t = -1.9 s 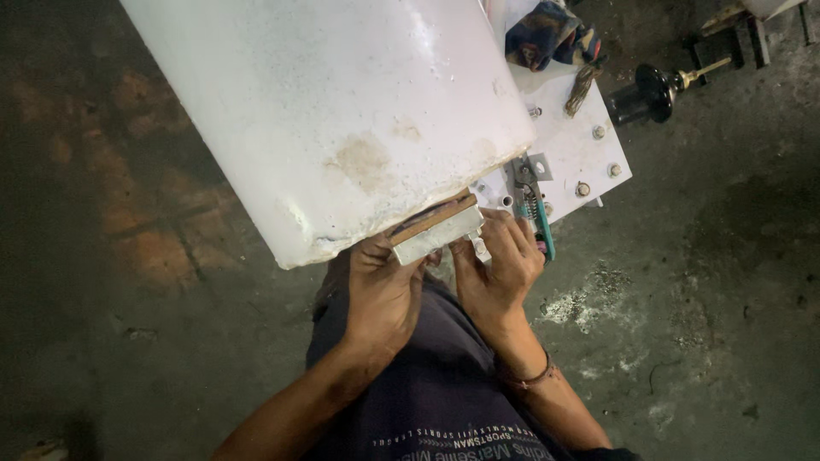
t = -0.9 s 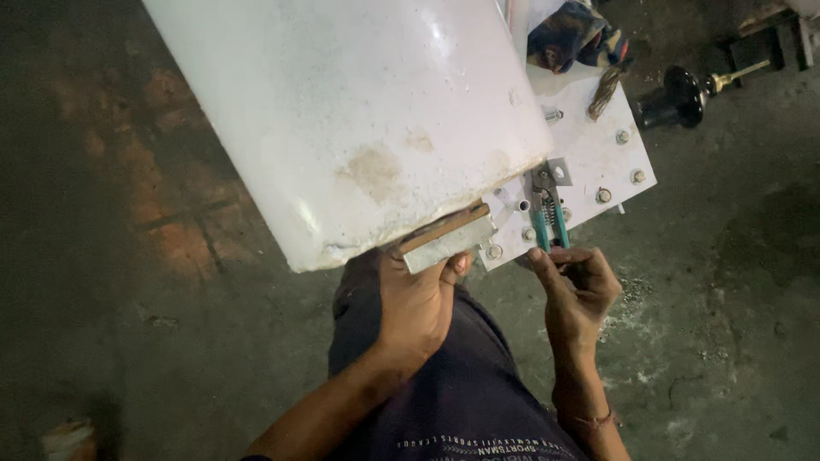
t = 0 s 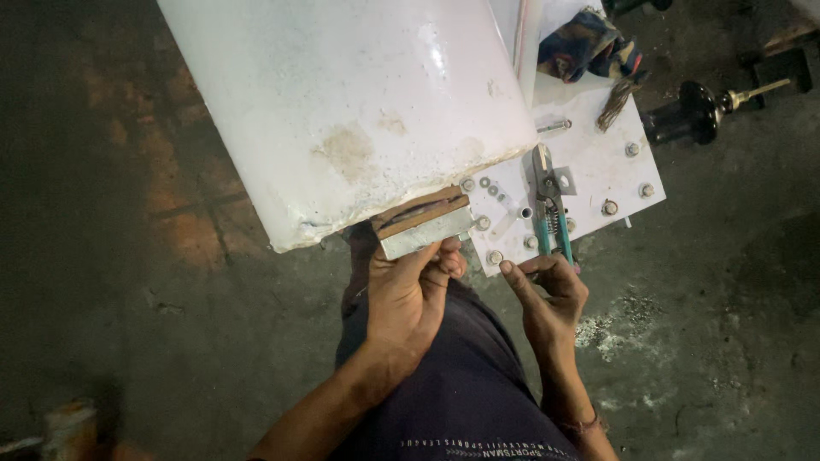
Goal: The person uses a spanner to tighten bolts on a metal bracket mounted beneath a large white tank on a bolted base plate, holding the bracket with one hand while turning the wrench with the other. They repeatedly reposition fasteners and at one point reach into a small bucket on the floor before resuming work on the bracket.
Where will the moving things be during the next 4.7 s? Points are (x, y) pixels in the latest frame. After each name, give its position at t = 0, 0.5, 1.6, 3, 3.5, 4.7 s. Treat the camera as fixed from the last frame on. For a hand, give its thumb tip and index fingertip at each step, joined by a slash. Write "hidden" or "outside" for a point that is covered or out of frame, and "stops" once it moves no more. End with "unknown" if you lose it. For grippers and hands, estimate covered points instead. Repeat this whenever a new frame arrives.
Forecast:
small steel bolt: hidden hidden hidden (444, 216) (419, 206) (413, 199)
left hand: (430, 239)/(433, 231) (426, 236)/(431, 231) (425, 240)/(438, 230) (420, 223)/(445, 220) (420, 217)/(436, 214) (403, 215)/(422, 208)
right hand: (507, 267)/(518, 273) (504, 269)/(517, 274) (491, 269)/(503, 272) (481, 276)/(492, 279) (492, 286)/(502, 289) (498, 292)/(507, 297)

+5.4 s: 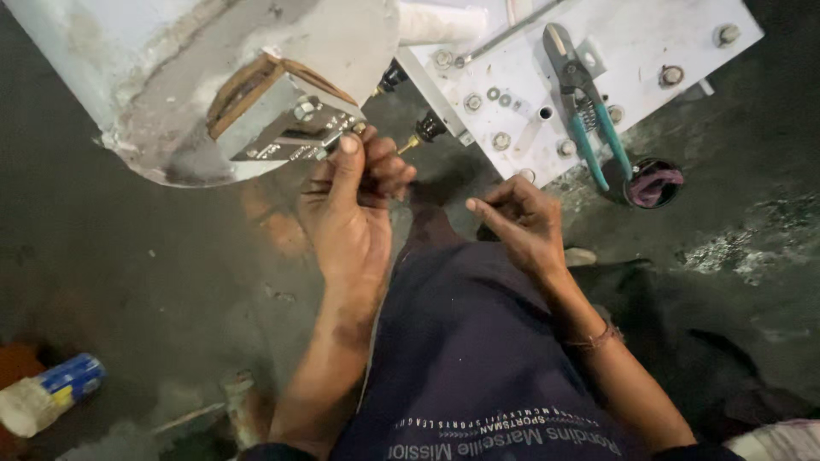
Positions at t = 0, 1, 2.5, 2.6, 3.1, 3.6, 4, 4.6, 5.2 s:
silver ring spanner: (506, 35) hidden hidden hidden hidden (622, 95) (638, 69) (515, 106) (532, 89)
small steel bolt: (356, 127) (338, 131) hidden hidden hidden (411, 120) (413, 127) (415, 138) (403, 125)
left hand: (349, 145)/(367, 133) (346, 146)/(350, 124) (438, 214)/(434, 195) (435, 208)/(436, 188) (430, 188)/(432, 163) (414, 144)/(402, 127) (416, 147)/(411, 140) (416, 150)/(406, 143) (392, 148)/(413, 129)
right hand: (473, 203)/(489, 206) (497, 229)/(511, 233) (509, 20)/outside outside (487, 219)/(484, 219) (444, 146)/(487, 118) (444, 141)/(485, 106) (462, 133)/(484, 117) (445, 127)/(484, 104)

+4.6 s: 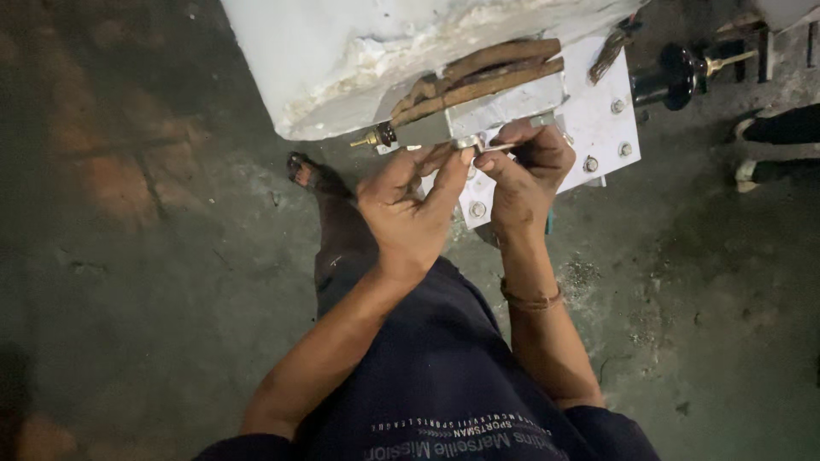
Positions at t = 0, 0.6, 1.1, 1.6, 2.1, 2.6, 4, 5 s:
silver ring spanner: (515, 145) (550, 140) (507, 137) (556, 135) (542, 132) (660, 167) (551, 201) (586, 276)
small steel bolt: (463, 143) (464, 129) (461, 128) (472, 131) (458, 126) hidden (487, 169) (477, 109)
left hand: (460, 155)/(450, 144) (452, 146)/(465, 134) (449, 144)/(457, 133) (447, 144)/(469, 146) (448, 141)/(460, 151) (462, 134)/(478, 135) (494, 126)/(516, 132) (488, 151)/(493, 148)
right hand: (481, 152)/(505, 146) (492, 144)/(527, 138) (471, 138)/(487, 133) (486, 152)/(526, 137) (484, 139)/(522, 125) (575, 153)/(616, 151) (496, 162)/(527, 171) (556, 241)/(570, 259)

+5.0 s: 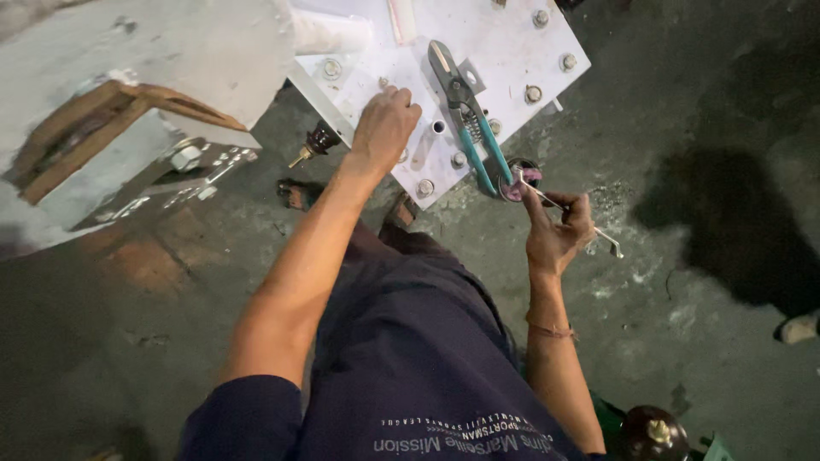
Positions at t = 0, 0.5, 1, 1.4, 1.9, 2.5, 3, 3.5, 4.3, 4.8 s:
silver ring spanner: (570, 214) (570, 170) (488, 181) (427, 197) (436, 214) (540, 194) (510, 205) (481, 247) (480, 219) (481, 207)
small steel bolt: (383, 83) (401, 77) stops
small steel bolt: hidden hidden hidden hidden hidden hidden hidden hidden (358, 176) (219, 195)
left hand: (413, 123)/(418, 116) (356, 139)/(356, 122) (296, 157)/(307, 145) (303, 171)/(286, 132) (347, 194)/(331, 180) (398, 242)/(397, 232) (359, 185)/(358, 163) (345, 181)/(355, 162) (362, 193)/(369, 167) (252, 190)/(194, 200)
right hand: (527, 187)/(548, 201) (529, 152)/(551, 163) (421, 148)/(450, 153) (343, 145)/(365, 128) (379, 163)/(428, 175) (465, 142)/(487, 144) (485, 191)/(496, 203) (458, 209)/(462, 232) (465, 203)/(461, 214) (464, 201)/(465, 211)

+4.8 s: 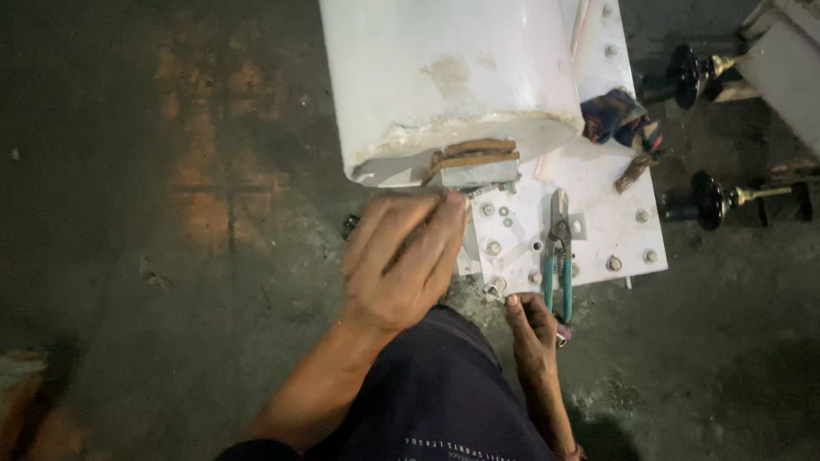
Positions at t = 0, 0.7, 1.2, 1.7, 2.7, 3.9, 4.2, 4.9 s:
silver ring spanner: (523, 311) (527, 259) (578, 335) (565, 456) (575, 419) (526, 427) (533, 426) (623, 459)
small steel bolt: (456, 193) (479, 215) hidden hidden hidden hidden hidden hidden
left hand: (462, 201)/(456, 189) (471, 224)/(470, 211) (491, 248)/(489, 239) (515, 244)/(524, 236) (586, 347)/(591, 341) (576, 345)/(578, 341) (566, 359)/(561, 359) (629, 425)/(627, 429)
right hand: (512, 299)/(507, 308) (490, 226)/(501, 220) (576, 281)/(567, 286) (575, 428)/(555, 433) (577, 405)/(568, 402) (524, 406)/(519, 412) (533, 400)/(527, 405) (601, 429)/(617, 427)

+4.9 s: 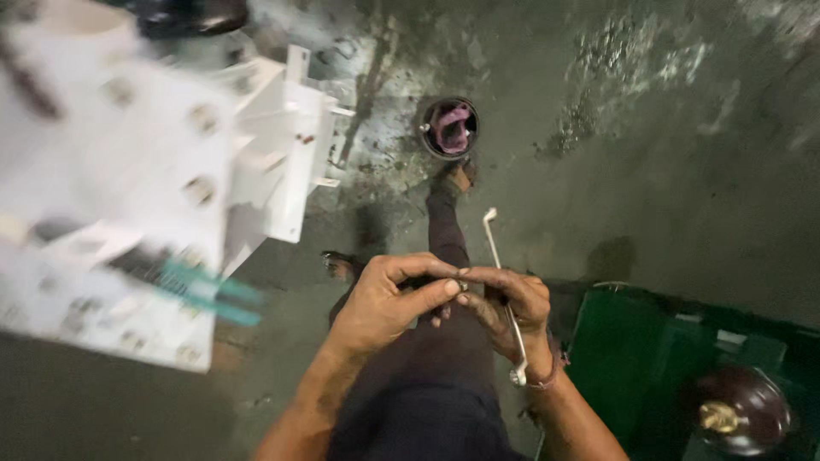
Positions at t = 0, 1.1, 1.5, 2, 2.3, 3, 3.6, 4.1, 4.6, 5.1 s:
silver ring spanner: (506, 297) outside outside outside outside outside hidden hidden outside outside
left hand: (452, 287)/(464, 282) outside outside outside outside (106, 457)/(97, 444) (123, 430)/(125, 416) (105, 444)/(105, 430) (136, 454)/(123, 435) (125, 443)/(127, 438)
right hand: (458, 293)/(468, 273) outside outside outside outside outside outside/(121, 426) (120, 455)/outside (135, 444)/(169, 400) (105, 432)/(83, 442)

